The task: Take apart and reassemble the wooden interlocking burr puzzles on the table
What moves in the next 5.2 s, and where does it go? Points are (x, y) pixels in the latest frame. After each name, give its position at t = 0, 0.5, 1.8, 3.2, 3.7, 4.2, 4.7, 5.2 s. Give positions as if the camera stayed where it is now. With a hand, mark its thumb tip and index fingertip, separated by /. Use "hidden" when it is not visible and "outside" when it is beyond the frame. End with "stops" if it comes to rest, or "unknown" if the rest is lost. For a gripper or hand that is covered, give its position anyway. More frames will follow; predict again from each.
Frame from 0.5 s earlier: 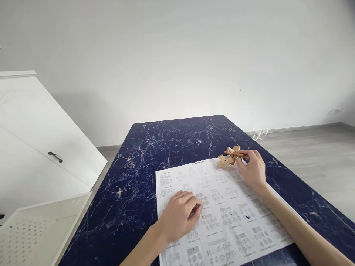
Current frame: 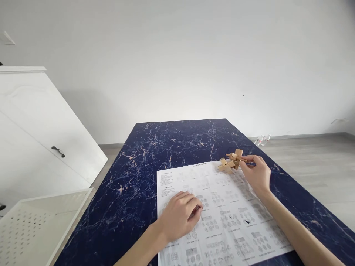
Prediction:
wooden puzzle slat with side-opening notch: (236, 158) (235, 155) (193, 200) (192, 198) stops
wooden puzzle slat with central slot: (237, 157) (236, 155) (194, 200) (196, 202) (196, 202) (198, 206) (198, 206) (196, 202)
wooden puzzle slat with narrow neck: (240, 158) (239, 156) (199, 196) stops
left hand: (199, 209)/(201, 213) (198, 209)/(201, 214) (201, 215)/(195, 182) (210, 224)/(198, 182) (210, 224)/(199, 182) (213, 232)/(202, 188) (212, 230)/(201, 184) (211, 224)/(197, 180)
right hand: (242, 162)/(242, 160) (241, 161)/(242, 161) (205, 194)/(200, 190) (203, 196)/(200, 196) (205, 196)/(202, 198) stops

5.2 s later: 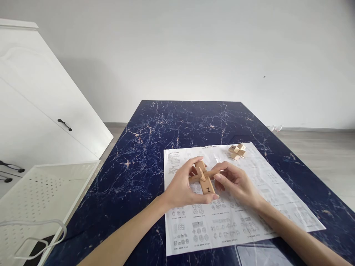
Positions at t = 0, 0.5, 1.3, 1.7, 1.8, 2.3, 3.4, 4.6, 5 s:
wooden puzzle slat with side-opening notch: (201, 174) (204, 176) (204, 176) (199, 170) (200, 170) (206, 169) (209, 180) (206, 182) (205, 180)
wooden puzzle slat with central slot: (205, 180) (205, 182) (204, 181) (207, 177) (208, 177) (208, 175) (207, 171) stops
left hand: (218, 201)/(205, 160) (218, 203)/(205, 164) (215, 202)/(206, 164) (218, 198)/(203, 158) (218, 202)/(204, 158) (218, 197)/(205, 158) (217, 204)/(203, 152) (218, 195)/(205, 159) (218, 193)/(207, 161)
right hand: (214, 175)/(211, 177) (212, 179)/(209, 181) (212, 180)/(206, 182) (212, 176)/(212, 186) (210, 179)/(211, 189) (227, 173)/(220, 182) (221, 174)/(227, 188) (217, 178)/(224, 189) (217, 177)/(225, 189)

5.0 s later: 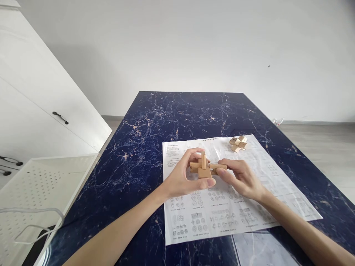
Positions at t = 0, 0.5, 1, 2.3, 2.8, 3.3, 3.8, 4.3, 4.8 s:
wooden puzzle slat with side-opening notch: (204, 172) (204, 172) (203, 171) (203, 173) (204, 174) (204, 174) (203, 187) (203, 179) (203, 178)
wooden puzzle slat with central slot: (204, 163) (203, 162) (202, 161) (202, 167) (203, 167) (204, 169) (200, 178) (202, 172) (203, 172)
wooden puzzle slat with narrow neck: (209, 167) (208, 167) (207, 165) (209, 169) (209, 169) (210, 172) (209, 182) (210, 176) (210, 175)
left hand: (217, 185)/(207, 153) (215, 183)/(206, 154) (214, 183)/(203, 154) (215, 182)/(211, 164) (216, 185)/(209, 165) (215, 184)/(212, 157) (216, 207)/(215, 176) (219, 203)/(214, 162) (215, 194)/(211, 168)
right hand: (217, 169)/(224, 180) (216, 168)/(224, 181) (214, 169)/(222, 180) (215, 170)/(223, 182) (214, 171)/(224, 184) (214, 173)/(226, 185) (212, 182)/(230, 192) (214, 175)/(230, 186) (214, 174)/(231, 184)

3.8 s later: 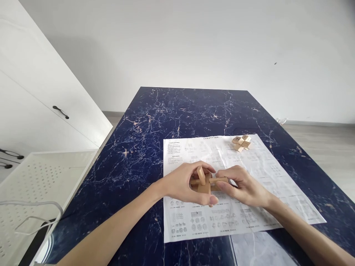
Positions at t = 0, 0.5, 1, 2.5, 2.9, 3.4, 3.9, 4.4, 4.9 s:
wooden puzzle slat with side-opening notch: (204, 186) (204, 179) (204, 177) (203, 174) (202, 168) (200, 160) (177, 142) (176, 151) (169, 149)
wooden puzzle slat with central slot: (201, 177) (204, 170) (205, 171) (203, 169) (201, 166) (201, 165) (200, 165) (199, 164) (198, 163)
wooden puzzle slat with narrow neck: (210, 181) (212, 175) (212, 174) (209, 172) (209, 170) (208, 169) (207, 167) stops
left hand: (217, 207)/(216, 176) (221, 203)/(216, 161) (216, 194)/(212, 167) (217, 200)/(208, 163) (216, 194)/(206, 157) (216, 184)/(200, 148) (190, 148)/(174, 132) (183, 150)/(170, 139) (184, 144)/(180, 139)
right hand: (214, 182)/(232, 192) (216, 174)/(232, 186) (216, 173)/(232, 184) (214, 177)/(218, 183) (213, 175)/(211, 178) (213, 174)/(211, 176) (212, 172)/(220, 179) (211, 171)/(216, 177) (211, 170)/(217, 177)

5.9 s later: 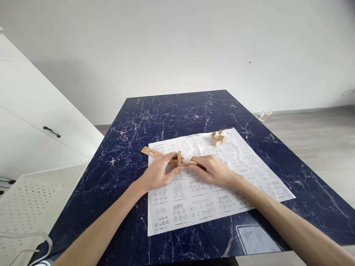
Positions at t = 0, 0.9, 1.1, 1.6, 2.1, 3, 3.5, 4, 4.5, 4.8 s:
wooden puzzle slat with central slot: (179, 160) (180, 161) (181, 161) (181, 162) (182, 162) (177, 161) (173, 160) (172, 157) (172, 153) (172, 151)
left hand: (184, 168)/(182, 166) (182, 167)/(181, 167) (182, 167)/(181, 166) (181, 168)/(180, 167) (183, 168)/(181, 167) (180, 165)/(179, 164) (176, 162)/(175, 165) (175, 159)/(175, 154) (172, 156)/(176, 150) (173, 154)/(177, 154)
right hand: (189, 166)/(195, 172) (190, 166)/(193, 171) (190, 167)/(194, 172) (187, 167)/(188, 169) (187, 167)/(191, 173) (187, 169)/(192, 174) stops

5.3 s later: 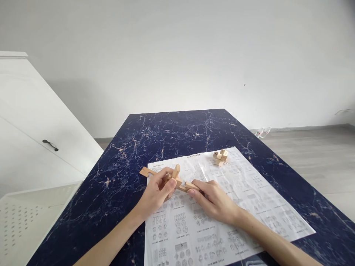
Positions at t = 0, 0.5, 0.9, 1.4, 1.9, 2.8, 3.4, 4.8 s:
wooden puzzle slat with central slot: (175, 176) (173, 184) (173, 185) (168, 177) (156, 166) (146, 189) (151, 183) (149, 184)
wooden puzzle slat with narrow neck: (185, 187) (186, 188) (186, 190) (188, 184) (186, 180) (185, 184) (183, 185) (144, 194)
left hand: (175, 179)/(177, 185) (167, 178)/(183, 183) (167, 179)/(182, 185) (165, 170)/(177, 171) (161, 161)/(162, 167) (147, 181)/(139, 171) (154, 179)/(152, 175) (142, 185)/(139, 182)
right hand: (189, 190)/(202, 200) (189, 192)/(201, 204) (189, 195)/(203, 205) (191, 187)/(200, 200) (191, 179)/(198, 195) (189, 183)/(199, 197) (187, 184)/(198, 198) (197, 184)/(199, 197)

